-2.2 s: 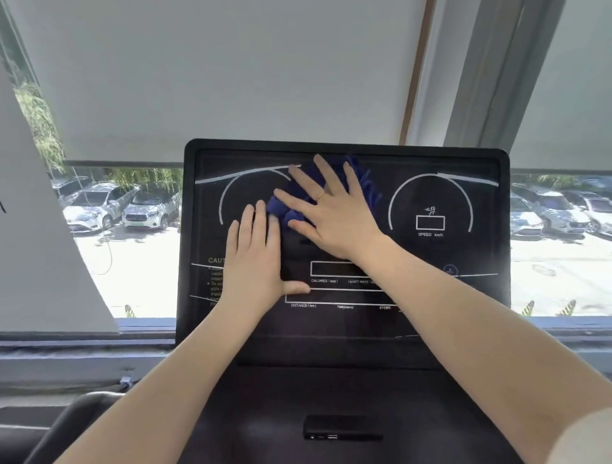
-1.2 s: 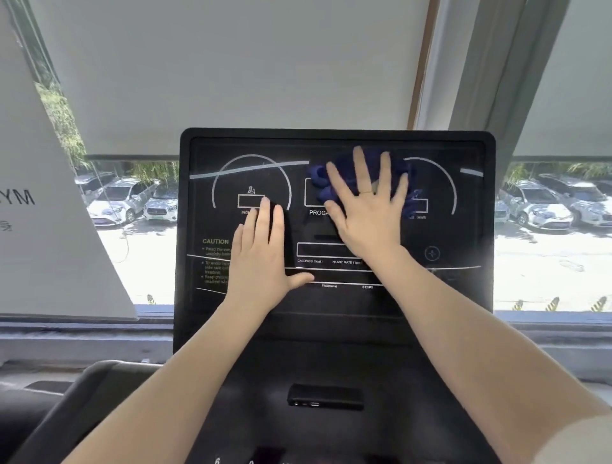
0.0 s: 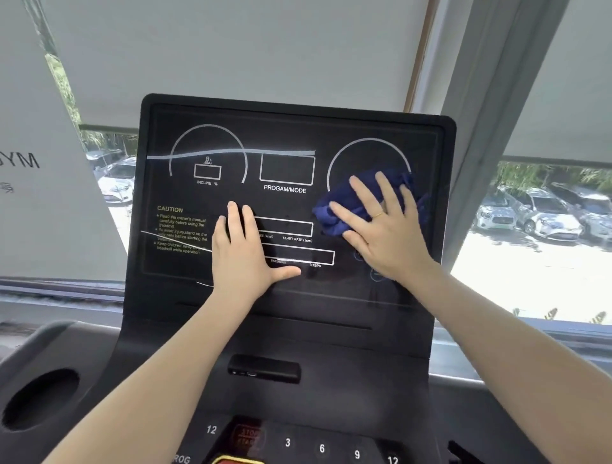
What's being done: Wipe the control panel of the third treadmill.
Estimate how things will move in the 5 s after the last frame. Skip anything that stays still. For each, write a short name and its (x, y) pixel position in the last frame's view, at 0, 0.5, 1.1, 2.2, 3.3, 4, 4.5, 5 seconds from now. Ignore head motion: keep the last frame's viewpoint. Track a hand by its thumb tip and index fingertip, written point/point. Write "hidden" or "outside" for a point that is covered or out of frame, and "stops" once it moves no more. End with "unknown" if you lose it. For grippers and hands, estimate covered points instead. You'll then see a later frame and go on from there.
dark blue towel: (368, 206) (306, 206) (293, 221) (299, 263) (393, 310) (326, 297) (206, 274) (238, 255)
left hand: (301, 271)/(242, 206) (294, 270)/(243, 213) (241, 298)/(207, 233) (243, 282)/(212, 222) (295, 307)/(243, 259) (223, 289)/(221, 253) (170, 306)/(135, 253) (192, 305)/(155, 242)
right hand: (346, 226)/(337, 202) (284, 223)/(280, 195) (257, 235)/(271, 200) (276, 276)/(273, 250) (374, 326)/(368, 299) (306, 317)/(297, 293) (184, 300)/(171, 277) (214, 272)/(207, 245)

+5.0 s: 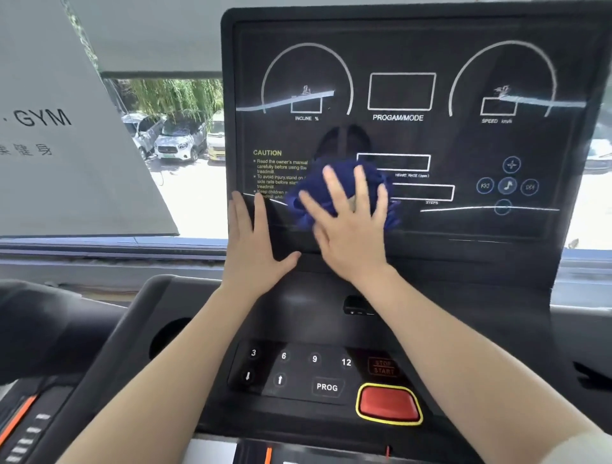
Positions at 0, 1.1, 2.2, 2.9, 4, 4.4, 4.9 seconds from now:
dark blue towel: (342, 197) (443, 224) (461, 295) (468, 283) (312, 277) (312, 262) (397, 243)
left hand: (298, 252)/(254, 190) (391, 259)/(314, 208) (379, 258)/(316, 208) (315, 251)/(300, 216) (261, 247)/(246, 215) (259, 232)/(238, 207) (336, 245)/(299, 217)
right hand: (318, 217)/(307, 189) (427, 243)/(411, 221) (461, 308)/(428, 296) (472, 294)/(452, 273) (294, 288)/(281, 278) (293, 274)/(281, 271) (417, 242)/(390, 227)

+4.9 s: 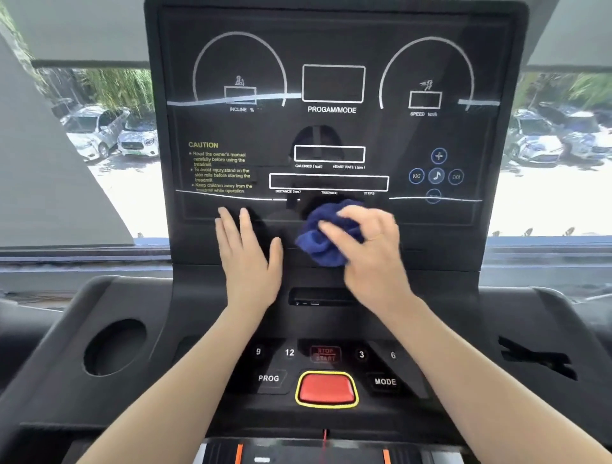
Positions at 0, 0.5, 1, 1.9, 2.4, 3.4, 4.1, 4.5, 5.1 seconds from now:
dark blue towel: (333, 232) (431, 202) (457, 230) (432, 331) (408, 312) (333, 340) (229, 301) (213, 295) (284, 295)
left hand: (276, 237)/(242, 210) (280, 241)/(240, 208) (318, 242)/(264, 216) (362, 404)/(296, 321) (354, 414)/(276, 342) (288, 423)/(264, 344) (134, 341)/(151, 318) (159, 350)/(159, 303) (210, 327)/(207, 281)
right hand: (350, 231)/(327, 217) (412, 218)/(420, 188) (449, 247)/(434, 224) (419, 349)/(390, 336) (394, 332)/(372, 315) (314, 355)/(304, 337) (204, 313)/(200, 294) (186, 310)/(175, 290) (265, 311)/(260, 291)

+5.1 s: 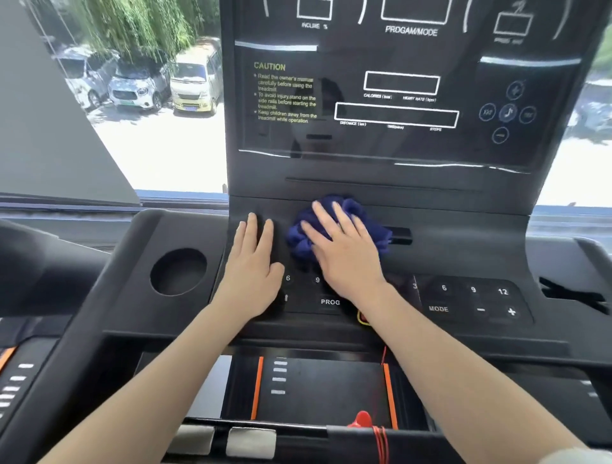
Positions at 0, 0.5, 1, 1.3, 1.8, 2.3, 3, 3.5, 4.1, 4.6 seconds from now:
dark blue towel: (337, 232) (486, 236) (486, 186) (508, 133) (471, 57) (265, 140) (265, 266) (333, 199) (434, 53) (249, 96)
left hand: (272, 256)/(266, 213) (343, 245)/(341, 202) (374, 220)/(361, 197) (398, 172)/(380, 153) (335, 115)/(306, 67) (212, 124)/(231, 133) (230, 207)/(235, 219) (311, 159)/(320, 152) (252, 99)/(229, 55) (213, 97)/(212, 74)
right hand: (320, 246)/(311, 228) (488, 239)/(490, 214) (464, 197)/(468, 173) (491, 148)/(477, 128) (438, 55)/(451, 20) (232, 159)/(225, 154) (243, 188)/(253, 199) (322, 227)/(341, 138) (425, 51)/outside (257, 127)/(244, 91)

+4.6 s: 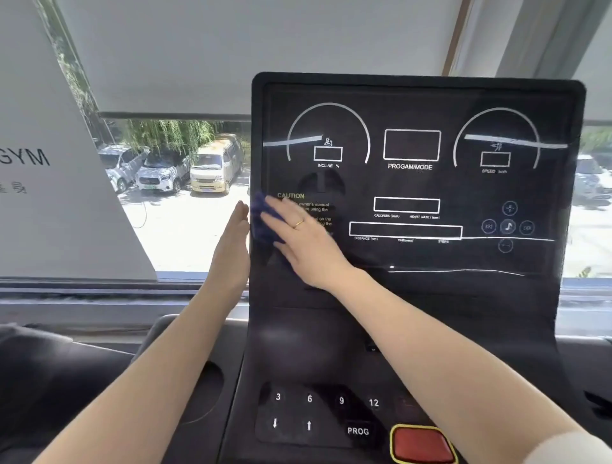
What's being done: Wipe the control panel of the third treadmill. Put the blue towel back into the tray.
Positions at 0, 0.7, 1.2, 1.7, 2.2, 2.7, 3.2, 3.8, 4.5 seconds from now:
dark blue towel: (273, 218) outside hidden hidden hidden hidden hidden hidden hidden
left hand: (242, 222)/(240, 201) outside unknown
right hand: (279, 243)/(268, 214) (254, 448)/outside unknown

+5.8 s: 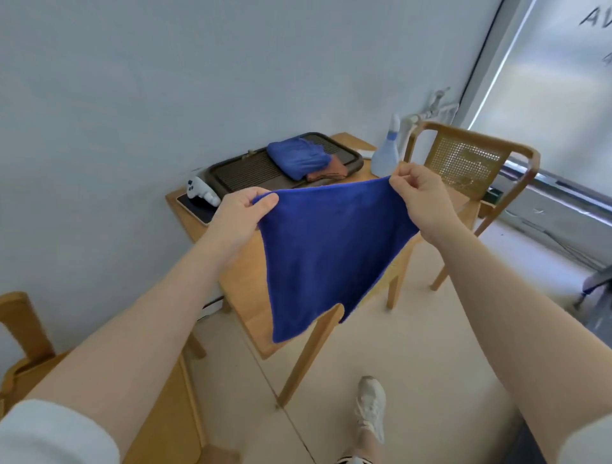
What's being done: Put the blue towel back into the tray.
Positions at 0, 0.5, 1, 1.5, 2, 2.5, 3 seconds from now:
dark blue towel: (330, 249) (373, 149) (366, 212) (350, 222) (336, 220) (334, 233) (320, 157)
left hand: (275, 197)/(284, 203) (326, 147)/(338, 147) (330, 207)/(335, 209) (342, 226)/(328, 213) (311, 228)/(308, 219) (325, 213)/(321, 224) (300, 142)/(303, 140)
right hand: (393, 178)/(388, 182) (402, 132)/(404, 132) (381, 197)/(381, 200) (375, 206)/(384, 203) (331, 200)/(324, 201) (335, 217)/(338, 217) (325, 137)/(322, 138)

